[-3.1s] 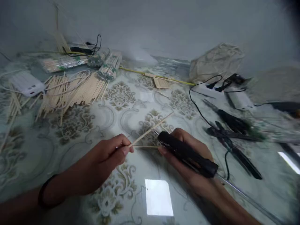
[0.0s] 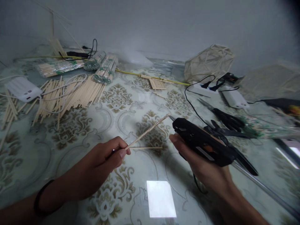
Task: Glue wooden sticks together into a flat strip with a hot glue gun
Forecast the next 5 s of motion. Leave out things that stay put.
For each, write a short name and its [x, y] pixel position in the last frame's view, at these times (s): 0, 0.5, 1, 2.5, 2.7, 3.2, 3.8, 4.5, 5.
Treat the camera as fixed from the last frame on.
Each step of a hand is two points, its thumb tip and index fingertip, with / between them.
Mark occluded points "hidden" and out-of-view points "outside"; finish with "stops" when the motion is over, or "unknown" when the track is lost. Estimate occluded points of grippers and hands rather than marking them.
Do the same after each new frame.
black hot glue gun: hidden hidden [201, 139] [188, 133] stops
thin wooden stick: [144, 134] [144, 134] [144, 134] [118, 124] [114, 123] [111, 122] [119, 130] [125, 133] [130, 136]
thin wooden stick: [142, 148] [142, 148] [142, 148] [142, 148] [131, 144] [125, 149] [157, 120] [139, 134] [135, 139]
left hand: [127, 149]/[125, 161] [126, 149]/[123, 162] [127, 150]/[125, 162] [110, 131]/[112, 136] [110, 130]/[112, 133] [110, 129]/[112, 134] [123, 146]/[120, 149] [127, 152]/[125, 158] [129, 155]/[130, 161]

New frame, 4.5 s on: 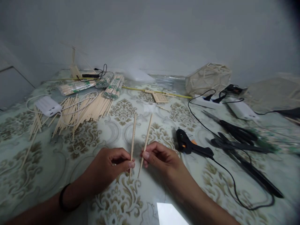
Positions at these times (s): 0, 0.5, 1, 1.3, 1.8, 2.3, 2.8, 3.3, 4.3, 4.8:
thin wooden stick: [133, 145] [137, 147] [138, 148] [138, 149] [138, 149] [139, 149] [140, 148] [140, 148] [152, 179] [152, 181]
thin wooden stick: [145, 146] [142, 151] [141, 151] [141, 150] [141, 151] [142, 151] [143, 150] [143, 150] [157, 181] [157, 184]
left hand: [134, 163]/[132, 169] [136, 166]/[138, 173] [136, 167]/[139, 172] [136, 168]/[138, 173] [137, 168]/[137, 174] [135, 166]/[137, 172] [134, 166]/[136, 170] [134, 166]/[135, 171] [140, 197]/[138, 203] [141, 198]/[135, 202]
right hand: [141, 151]/[144, 156] [133, 161]/[137, 161] [133, 161]/[136, 164] [132, 161]/[136, 164] [132, 163]/[138, 166] [133, 161]/[137, 164] [134, 157]/[137, 164] [132, 160]/[137, 166] [174, 160]/[172, 149] [175, 166]/[177, 156]

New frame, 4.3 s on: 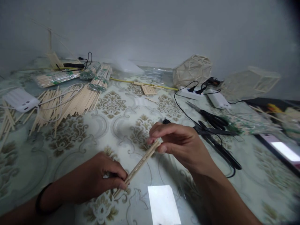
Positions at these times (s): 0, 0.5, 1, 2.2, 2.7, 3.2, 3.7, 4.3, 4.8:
thin wooden stick: [137, 167] [137, 170] [136, 170] [138, 172] [137, 174] [137, 175] [138, 176] [137, 174] [139, 176]
thin wooden stick: [138, 169] [138, 172] [138, 172] [139, 174] [138, 177] [138, 178] [139, 178] [139, 176] [141, 179]
left hand: [127, 185]/[125, 191] [128, 186]/[123, 190] [126, 186]/[120, 189] [123, 185]/[118, 191] [125, 193]/[118, 195] [126, 194]/[116, 196] [124, 192]/[116, 196] [127, 196]/[118, 196] [128, 200]/[119, 201]
right hand: [155, 148]/[154, 138] [156, 153]/[158, 144] [155, 155]/[157, 145] [161, 161]/[161, 150] [165, 164]/[159, 153] [163, 165]/[160, 157] [162, 165]/[160, 157] [163, 170]/[156, 152] [160, 173]/[155, 162]

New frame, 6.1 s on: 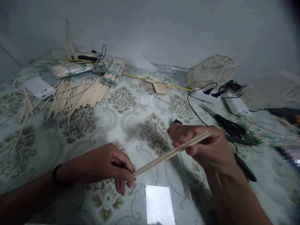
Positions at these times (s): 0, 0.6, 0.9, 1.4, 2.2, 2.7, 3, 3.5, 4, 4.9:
thin wooden stick: [171, 156] [172, 159] [170, 155] [172, 154] [173, 154] [174, 153] [171, 154] [173, 161] [171, 156] [173, 155]
left hand: [136, 183]/[130, 189] [137, 186]/[127, 192] [138, 182]/[129, 190] [137, 182]/[130, 189] [138, 180]/[133, 188] [138, 181]/[132, 190] [136, 180]/[129, 190] [136, 181]/[128, 191] [135, 178]/[127, 187] [135, 177]/[125, 183]
right hand: [186, 155]/[180, 144] [178, 164]/[176, 157] [169, 167]/[166, 152] [161, 168]/[161, 158] [150, 178]/[149, 167] [150, 178]/[148, 169] [168, 177]/[163, 150] [178, 180]/[174, 160] [213, 170]/[195, 138] [233, 152]/[209, 139]

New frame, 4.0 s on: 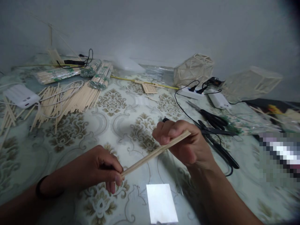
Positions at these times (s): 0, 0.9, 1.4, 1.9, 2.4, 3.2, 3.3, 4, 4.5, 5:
thin wooden stick: [155, 152] [157, 152] [154, 150] [154, 149] [150, 149] [137, 143] [133, 140] [138, 136] stops
thin wooden stick: [156, 154] [158, 154] [155, 152] [155, 152] [151, 152] [138, 145] [134, 142] [139, 138] [139, 136] [140, 135]
left hand: [126, 181]/[119, 191] [126, 179]/[117, 187] [125, 177]/[115, 182] [125, 179]/[115, 182] [123, 180]/[114, 182] [123, 162]/[111, 170] [123, 160]/[112, 167] [120, 155]/[112, 164] [117, 151]/[113, 159] [115, 151]/[113, 159]
right hand: [187, 164]/[172, 136] [202, 146]/[184, 136] [190, 143]/[181, 132] [191, 141]/[182, 129] [190, 133]/[182, 124] [169, 124]/[160, 124] [172, 122]/[163, 121] [161, 115]/[165, 120] [160, 116]/[163, 122] [160, 120]/[165, 124]

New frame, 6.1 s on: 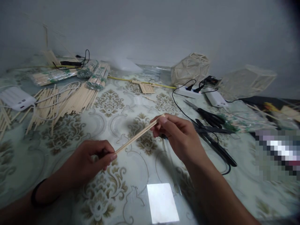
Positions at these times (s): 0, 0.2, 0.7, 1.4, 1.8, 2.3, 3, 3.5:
thin wooden stick: [138, 134] [138, 137] [107, 173] [117, 157] [119, 155] [117, 157] [116, 155] [120, 155]
thin wooden stick: [139, 136] [139, 139] [108, 176] [121, 156] [122, 156] [119, 159] [118, 156] [121, 157]
left hand: [114, 154]/[109, 164] [117, 159]/[114, 165] [119, 158]/[117, 171] [117, 160]/[112, 172] [118, 157]/[116, 170] [116, 155]/[109, 173] [117, 158]/[108, 173] [118, 159]/[116, 172]
right hand: [158, 117]/[153, 129] [153, 120]/[151, 131] [121, 149]/[123, 163] [113, 159]/[121, 162] [114, 157]/[125, 161] [117, 154]/[128, 161] [118, 153]/[124, 162] [115, 158]/[128, 163]

